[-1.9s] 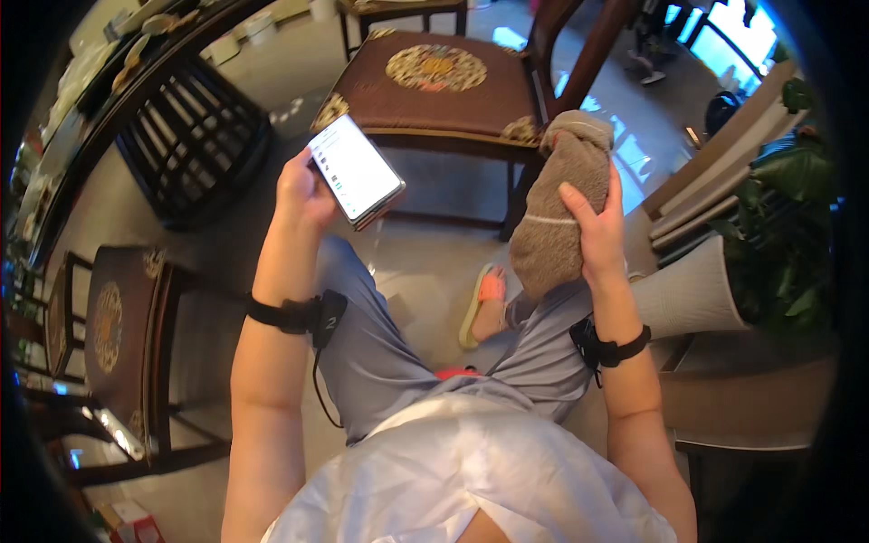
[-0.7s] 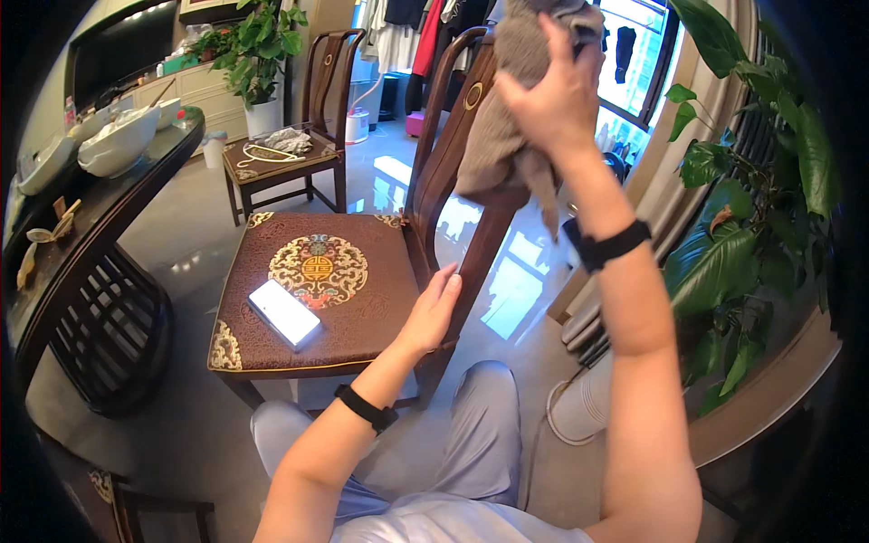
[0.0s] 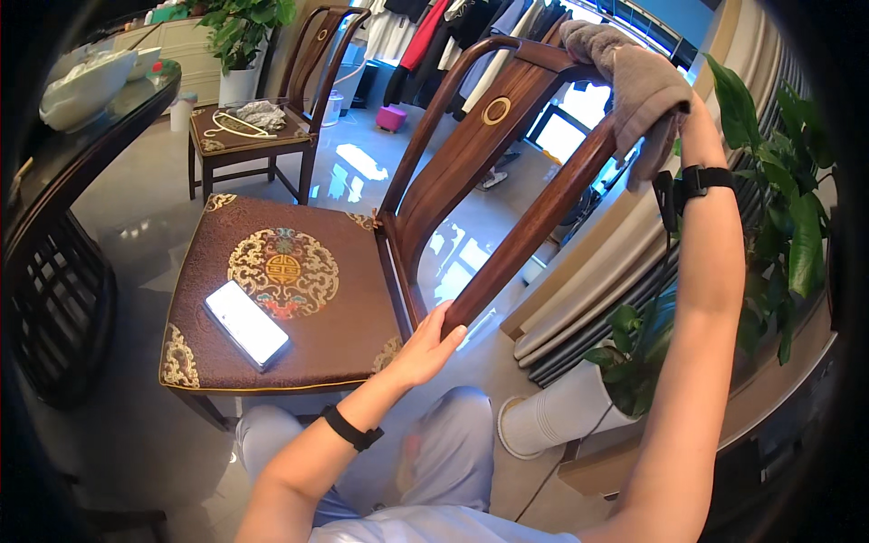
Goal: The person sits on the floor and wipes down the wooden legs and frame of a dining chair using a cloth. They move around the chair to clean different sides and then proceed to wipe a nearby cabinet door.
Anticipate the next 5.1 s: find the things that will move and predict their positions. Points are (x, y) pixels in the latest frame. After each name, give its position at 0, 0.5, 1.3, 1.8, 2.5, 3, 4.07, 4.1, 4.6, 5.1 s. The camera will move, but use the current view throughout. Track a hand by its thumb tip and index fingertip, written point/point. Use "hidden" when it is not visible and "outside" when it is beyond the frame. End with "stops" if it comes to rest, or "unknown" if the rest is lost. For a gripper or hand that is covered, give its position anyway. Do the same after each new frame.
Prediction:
brown cleaning cloth: (638, 88) (563, 275) (514, 282) (424, 294) (438, 260) (467, 286) (455, 194) (475, 185) (390, 226) (376, 233)
left hand: (463, 330)/(452, 300) (381, 277)/(393, 272) (438, 309)/(410, 251) (417, 312)/(435, 292) (419, 263)/(410, 232) (397, 299)/(454, 268) (413, 315)/(399, 297) (415, 318)/(402, 297) (392, 319)/(375, 297) (365, 318)/(348, 296)
right hand: (639, 60)/(618, 52) (541, 246)/(533, 222) (482, 315)/(537, 279) (481, 303)/(523, 271) (457, 343)/(540, 279) (502, 287)/(473, 226) (467, 188)/(456, 190) (482, 171)/(477, 175) (405, 244)/(412, 223) (389, 278)/(392, 255)

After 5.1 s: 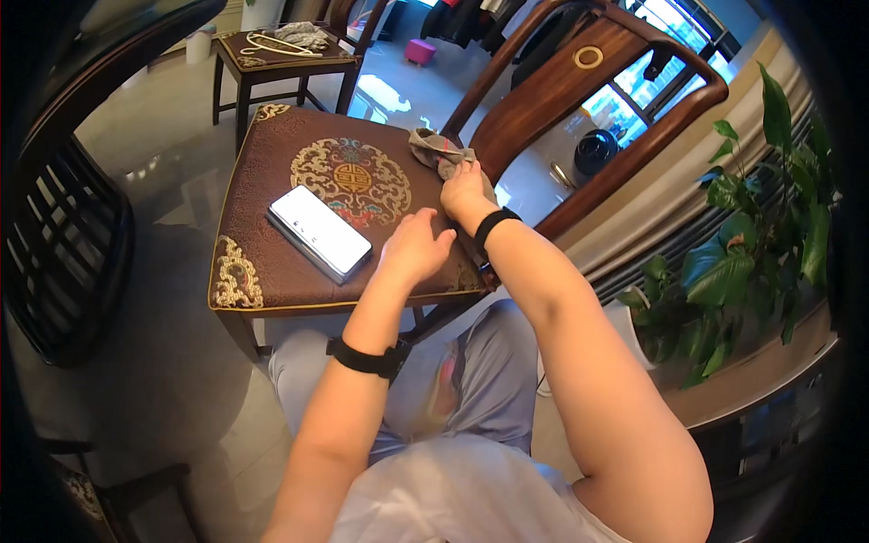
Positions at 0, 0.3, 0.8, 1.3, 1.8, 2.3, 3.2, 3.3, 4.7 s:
brown cleaning cloth: (441, 155) (458, 190) (512, 374) (465, 299) (421, 335) (420, 337) (436, 317) (431, 315) (273, 339)
left hand: (449, 233)/(427, 210) (432, 242)/(410, 218) (438, 255)/(429, 239) (465, 282)/(468, 262) (461, 306)/(472, 269) (463, 310)/(469, 273) (345, 252)/(356, 238) (321, 251)/(335, 236) (253, 302)/(248, 297)
right hand: (452, 201)/(454, 179) (462, 234)/(467, 221) (529, 345)/(514, 323) (445, 301)/(491, 272) (409, 339)/(434, 316) (410, 333)/(434, 312) (423, 319)/(460, 294) (417, 319)/(453, 292) (279, 367)/(262, 338)

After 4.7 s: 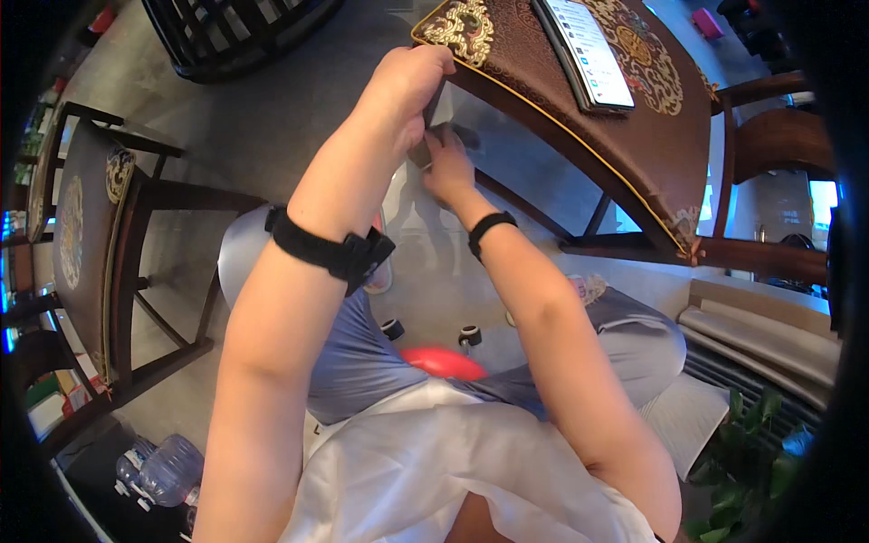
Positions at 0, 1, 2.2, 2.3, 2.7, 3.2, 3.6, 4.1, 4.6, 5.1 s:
brown cleaning cloth: (440, 143) (552, 236) (466, 178) (435, 163) (438, 173) (536, 228) (402, 229) (451, 176) (379, 89) (385, 52)
left hand: (456, 64)/(453, 59) (449, 41)/(441, 31) outside outside (500, 22)/(433, 6) (488, 32)/(419, 10) (428, 15)/(377, 3) (463, 121)/(462, 144) (356, 43)/(357, 51) (372, 30)/(389, 38)
right hand: (425, 171)/(428, 134) (548, 256)/(550, 241) (467, 206)/(497, 171) (438, 189)/(466, 150) (469, 194)/(460, 159) (542, 248)/(557, 218) (411, 229)/(425, 191) (437, 197)/(474, 135) (612, 178)/(569, 154) (660, 208)/(599, 150)

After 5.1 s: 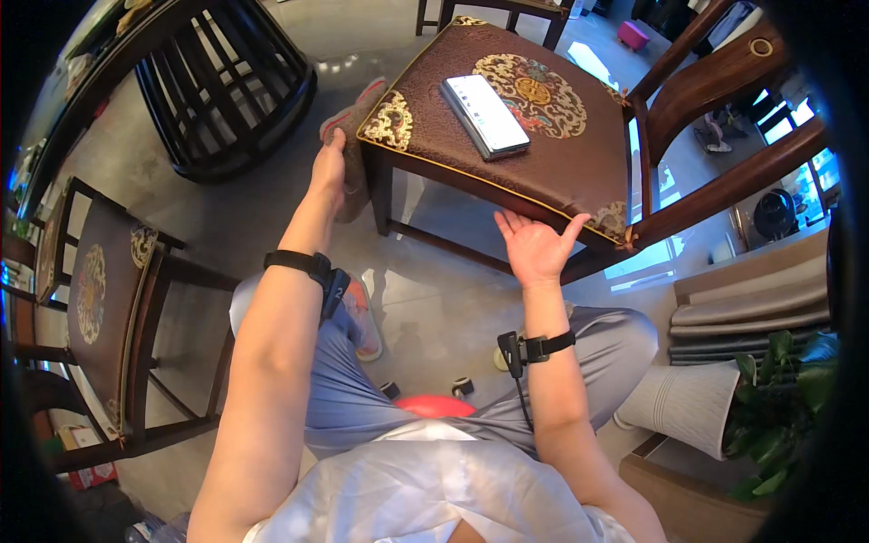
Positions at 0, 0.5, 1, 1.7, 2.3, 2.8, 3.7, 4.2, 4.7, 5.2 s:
brown cleaning cloth: (350, 147) (366, 213) (394, 237) (373, 144) (372, 156) (393, 138) (416, 63) (429, 96) (422, 161) (416, 202)
left hand: (337, 130)/(352, 134) (353, 179)/(373, 186) (392, 235)/(394, 238) (388, 181)/(394, 172) (386, 189)/(398, 176) (401, 165)/(412, 158) (425, 63)/(434, 66) (425, 71)/(432, 77) (419, 142)/(416, 145) (434, 177)/(430, 185)
right hand: (589, 216)/(529, 187) (614, 247)/(557, 223) (413, 280)/(438, 245) (390, 240)/(390, 210) (423, 186)/(428, 175) (421, 192)/(427, 181) (361, 197)/(379, 181) (352, 212)/(375, 195) (357, 210)/(376, 196) (362, 229)/(382, 213)

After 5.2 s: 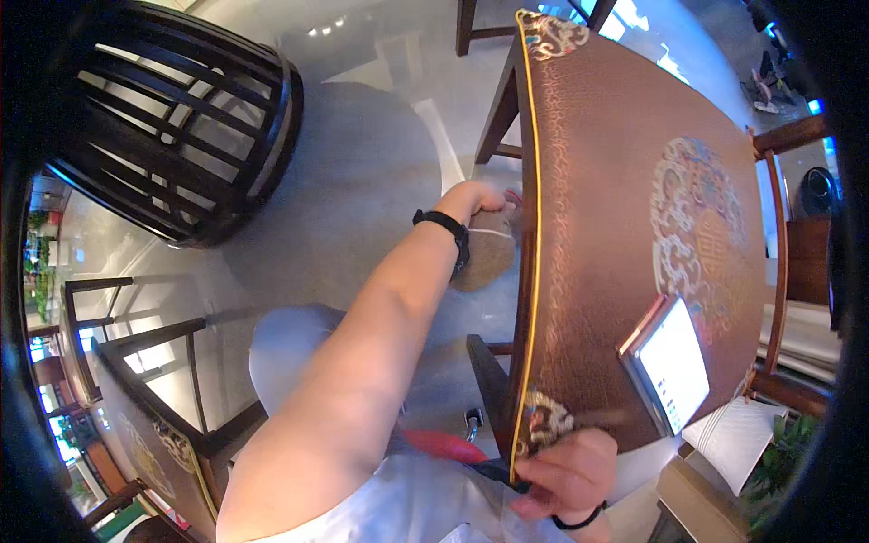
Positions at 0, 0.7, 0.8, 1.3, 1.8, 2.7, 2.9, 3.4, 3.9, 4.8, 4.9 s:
brown cleaning cloth: (486, 244) (447, 359) (440, 387) (538, 516) (711, 408) (740, 408) (724, 459) outside outside (754, 505) hidden
wooden dining chair with embroidered cushion: (699, 251) (699, 251) (699, 251) (699, 251) (699, 251) (717, 279) (724, 323) (668, 417) (664, 459) stops
left hand: (508, 210)/(501, 218) (476, 323)/(450, 288) (459, 355)/(436, 326) (534, 527)/(545, 493) (570, 505)/(551, 464) (592, 388)/(587, 363) (537, 408)/(537, 364) (317, 422)/(361, 358) outside unknown
right hand: (499, 499)/(519, 470) (537, 495)/(551, 492) (582, 491)/(595, 483) (544, 520)/(574, 469) (742, 406)/(764, 366) (762, 399)/(780, 369) (740, 453)/(768, 416) outside outside unknown

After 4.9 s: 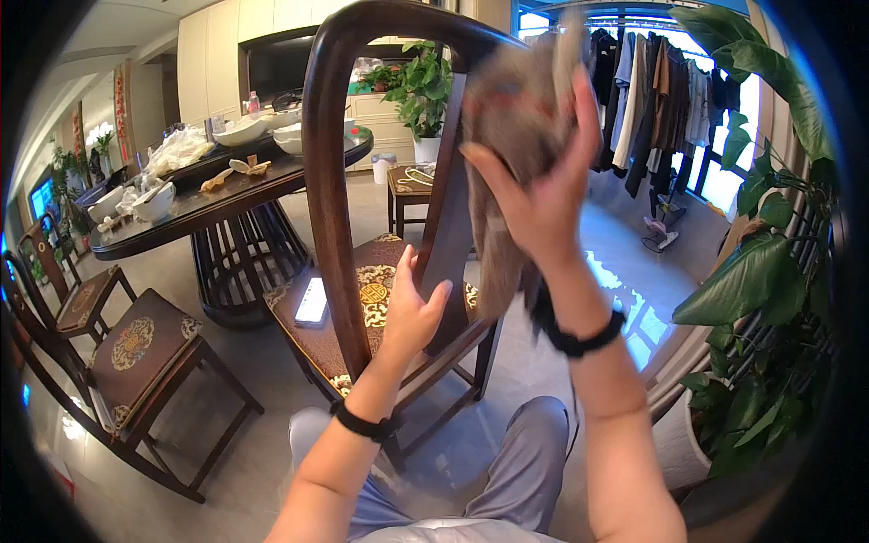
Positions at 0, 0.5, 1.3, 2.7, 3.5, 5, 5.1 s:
brown cleaning cloth: (513, 156) (517, 161) (516, 277) (502, 360) (466, 391) (478, 330) (475, 333)
wooden dining chair with embroidered cushion: (388, 296) (388, 296) (388, 296) (388, 296) (388, 296) (368, 316) (366, 316)
left hand: (445, 285)/(407, 248) (450, 280)/(435, 259) (436, 308)/(408, 294) (443, 316)/(406, 297) (441, 406)/(431, 376) (296, 361)/(258, 356) (283, 359)/(244, 354)
right hand: (474, 150)/(575, 80) (519, 64)/(543, 19) (518, 241)/(500, 240) (492, 322)/(498, 296) (449, 381)/(451, 358) (500, 277)/(478, 277) (493, 279)/(471, 281)

